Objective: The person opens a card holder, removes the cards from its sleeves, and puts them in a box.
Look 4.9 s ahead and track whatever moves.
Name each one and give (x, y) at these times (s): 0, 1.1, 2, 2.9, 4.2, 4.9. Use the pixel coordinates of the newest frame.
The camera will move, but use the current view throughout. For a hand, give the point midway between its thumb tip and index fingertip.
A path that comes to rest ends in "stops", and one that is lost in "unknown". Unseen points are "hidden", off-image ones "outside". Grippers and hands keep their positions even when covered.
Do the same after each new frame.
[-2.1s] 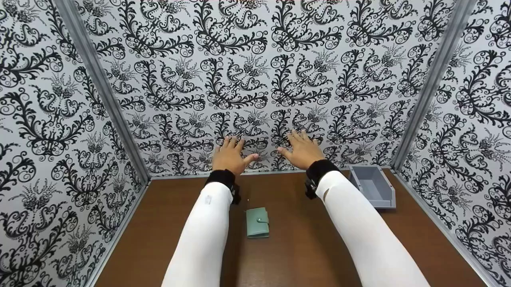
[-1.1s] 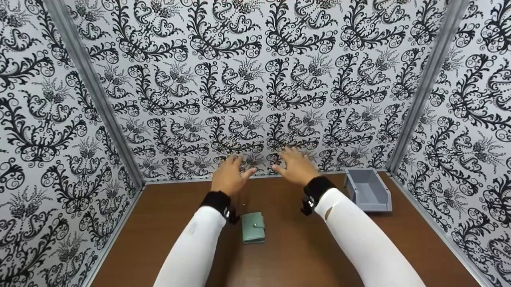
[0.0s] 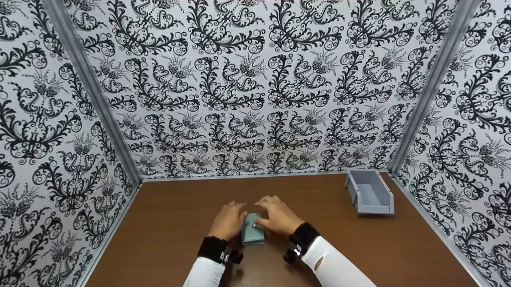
mint green card holder: (253, 230) (258, 232) (262, 235) stops
left hand: (249, 212) (255, 230) (261, 239) stops
right hand: (256, 216) (259, 230) (264, 235) (269, 234) (275, 233) (279, 225)

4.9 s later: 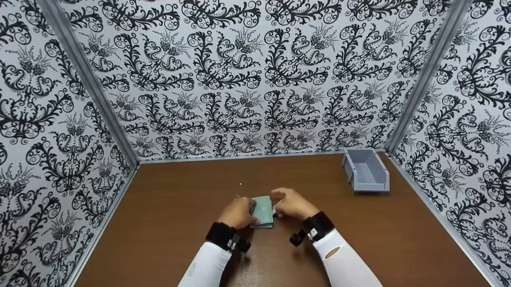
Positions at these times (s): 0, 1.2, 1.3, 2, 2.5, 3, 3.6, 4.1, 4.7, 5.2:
mint green card holder: (262, 212) (264, 207) (264, 207) (262, 207) (262, 207) (268, 207) (273, 210) stops
left hand: (260, 215) (264, 205) (264, 206) (264, 207) (263, 208) (258, 209) (254, 219) (255, 219) (259, 211) (262, 211)
right hand: (276, 203) (272, 198) (272, 198) (270, 200) (270, 200) (286, 201) (300, 205) (303, 208) (291, 197) (279, 209)

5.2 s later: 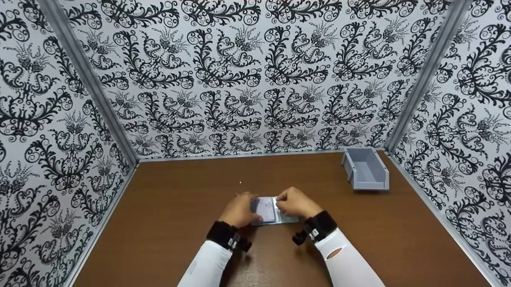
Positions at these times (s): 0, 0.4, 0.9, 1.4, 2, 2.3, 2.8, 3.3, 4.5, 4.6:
white card with pink print: (265, 210) (265, 210) (268, 209) (268, 209) (270, 208) (270, 208) (270, 207) (272, 205) (345, 157) (352, 155)
right hand: (278, 207) (278, 207) (277, 208) (276, 207) (278, 208) (277, 211) (278, 211) (282, 209) (352, 159) (358, 157)

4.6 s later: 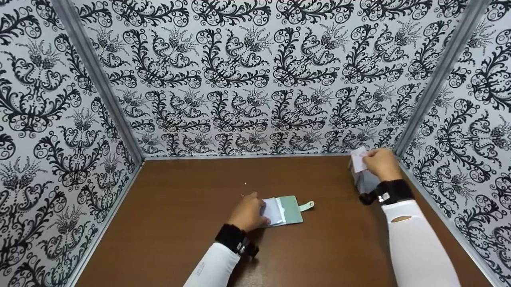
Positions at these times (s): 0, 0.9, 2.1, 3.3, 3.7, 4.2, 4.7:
white card with pink print: (359, 159) (371, 172) hidden (369, 181) stops
right hand: (366, 162) (382, 178) (363, 165) (288, 208) stops

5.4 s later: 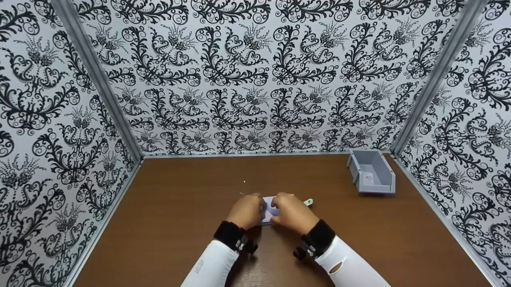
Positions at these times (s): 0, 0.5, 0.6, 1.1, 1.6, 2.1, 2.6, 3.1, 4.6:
right hand: (274, 216) (276, 214) (278, 214) (284, 213) (291, 209) (297, 204) (299, 210) (292, 204) (285, 206)

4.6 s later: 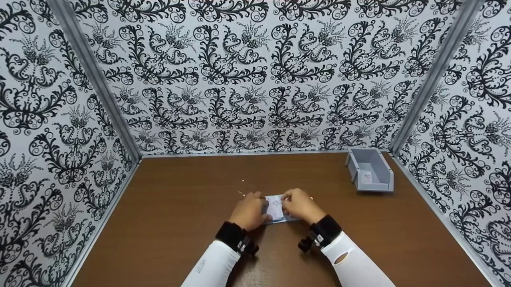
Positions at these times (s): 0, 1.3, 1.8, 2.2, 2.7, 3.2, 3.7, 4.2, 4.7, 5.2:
white card with pink print: (274, 207) (273, 206) (276, 205) (276, 204) (276, 204) (281, 202) (289, 198) (305, 184) (335, 165) (368, 155)
right hand: (284, 205) (282, 205) (284, 205) (281, 206) (281, 205) (288, 204) (294, 199) (311, 186) (342, 167) (375, 158)

